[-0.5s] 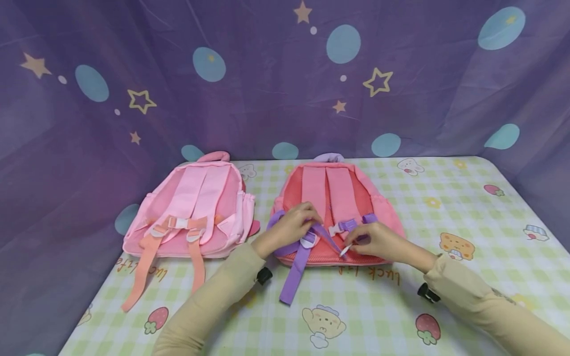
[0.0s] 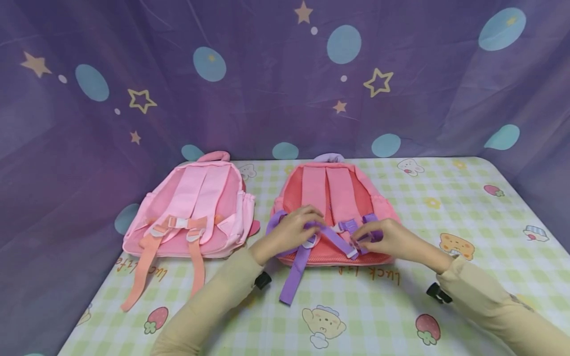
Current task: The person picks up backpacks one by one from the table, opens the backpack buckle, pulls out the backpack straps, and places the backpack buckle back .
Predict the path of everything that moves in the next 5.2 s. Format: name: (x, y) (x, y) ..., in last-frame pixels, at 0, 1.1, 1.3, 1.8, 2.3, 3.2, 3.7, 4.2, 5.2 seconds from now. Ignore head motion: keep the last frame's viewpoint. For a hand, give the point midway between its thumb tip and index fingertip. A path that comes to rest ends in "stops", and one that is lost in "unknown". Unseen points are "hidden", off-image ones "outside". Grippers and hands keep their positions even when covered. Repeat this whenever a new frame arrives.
coral backpack with purple straps: (334, 210) (334, 211) (334, 210) (335, 210) (345, 211) (384, 207) (401, 207) (416, 206) (430, 206)
left hand: (316, 227) (289, 236) (287, 239) (289, 245) (302, 245) (345, 240) (365, 239) (380, 239) (401, 239)
right hand: (351, 244) (362, 241) (362, 244) (363, 248) (375, 247) (423, 243) (445, 241) (461, 239) (478, 239)

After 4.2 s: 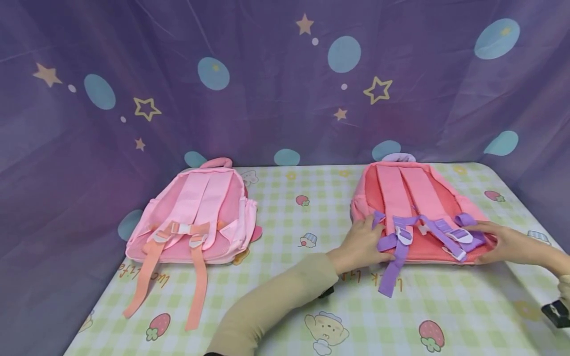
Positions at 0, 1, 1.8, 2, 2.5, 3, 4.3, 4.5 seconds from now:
coral backpack with purple straps: (417, 211) (431, 210) (457, 213) stops
left hand: (382, 244) (403, 244) (427, 248) (423, 244) (385, 236) (336, 227) (228, 231) (213, 233)
right hand: (462, 244) (480, 243) unknown

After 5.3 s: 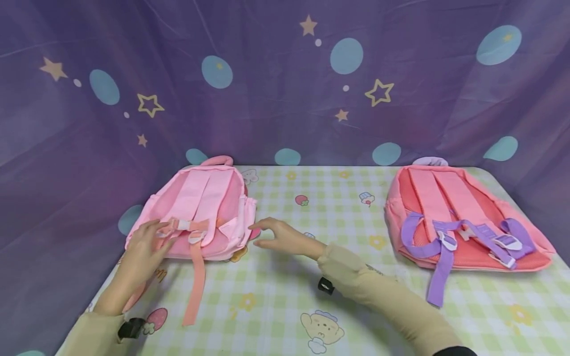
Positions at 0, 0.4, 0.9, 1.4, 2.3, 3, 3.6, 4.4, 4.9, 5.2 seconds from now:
light pink backpack with peach straps: (196, 212) (196, 212) (195, 213) (197, 212) (212, 213) (228, 214) (247, 214) (279, 211) (294, 211) (302, 212)
left hand: (165, 232) (155, 234) (149, 233) (150, 238) (167, 243) (183, 244) (201, 244) (234, 245) (252, 245) (260, 246)
right hand: (246, 235) (233, 234) (225, 233) (227, 235) (246, 239) (264, 243) (284, 243) (317, 242) (338, 242) (346, 243)

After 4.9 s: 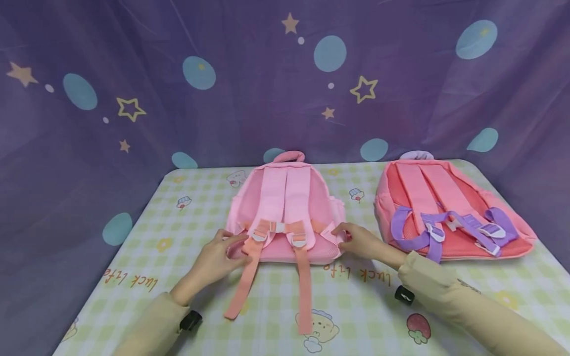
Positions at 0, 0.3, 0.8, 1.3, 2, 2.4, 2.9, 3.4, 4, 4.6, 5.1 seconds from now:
light pink backpack with peach straps: (284, 212) (292, 212) (302, 212) stops
left hand: (243, 248) (251, 248) (263, 250) (260, 242) (283, 226) (288, 224) stops
right hand: (329, 240) (338, 240) (350, 241) (352, 231) (318, 228) (307, 228) (301, 228) (299, 227) stops

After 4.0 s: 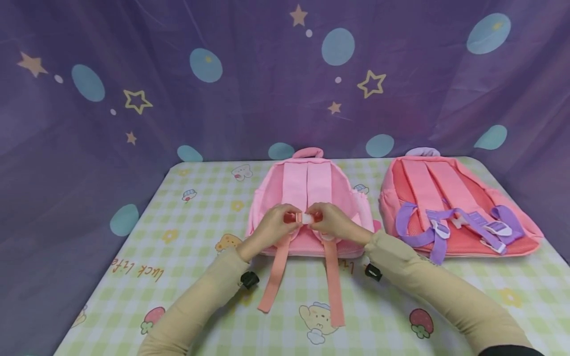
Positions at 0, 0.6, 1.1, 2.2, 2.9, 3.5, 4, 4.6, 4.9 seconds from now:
left hand: (294, 218) (295, 218) (297, 218) (290, 214) (284, 210) stops
right hand: (300, 221) (301, 220) (302, 219) (309, 218) (308, 222) (308, 219) (301, 206) (292, 207) (293, 205)

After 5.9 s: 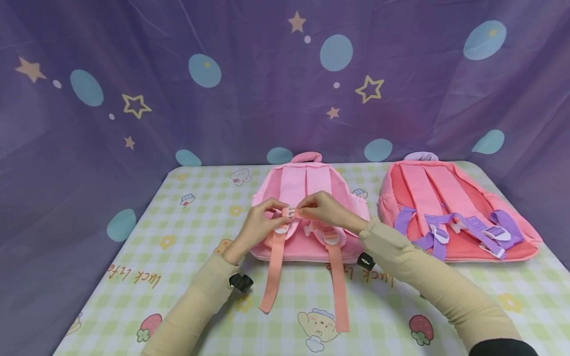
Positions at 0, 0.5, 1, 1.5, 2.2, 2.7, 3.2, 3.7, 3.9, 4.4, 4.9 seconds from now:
right hand: (291, 211) (296, 211) (297, 212) (294, 213) (295, 213) (300, 213) (300, 213) (298, 214) (297, 214) (302, 214) (302, 215)

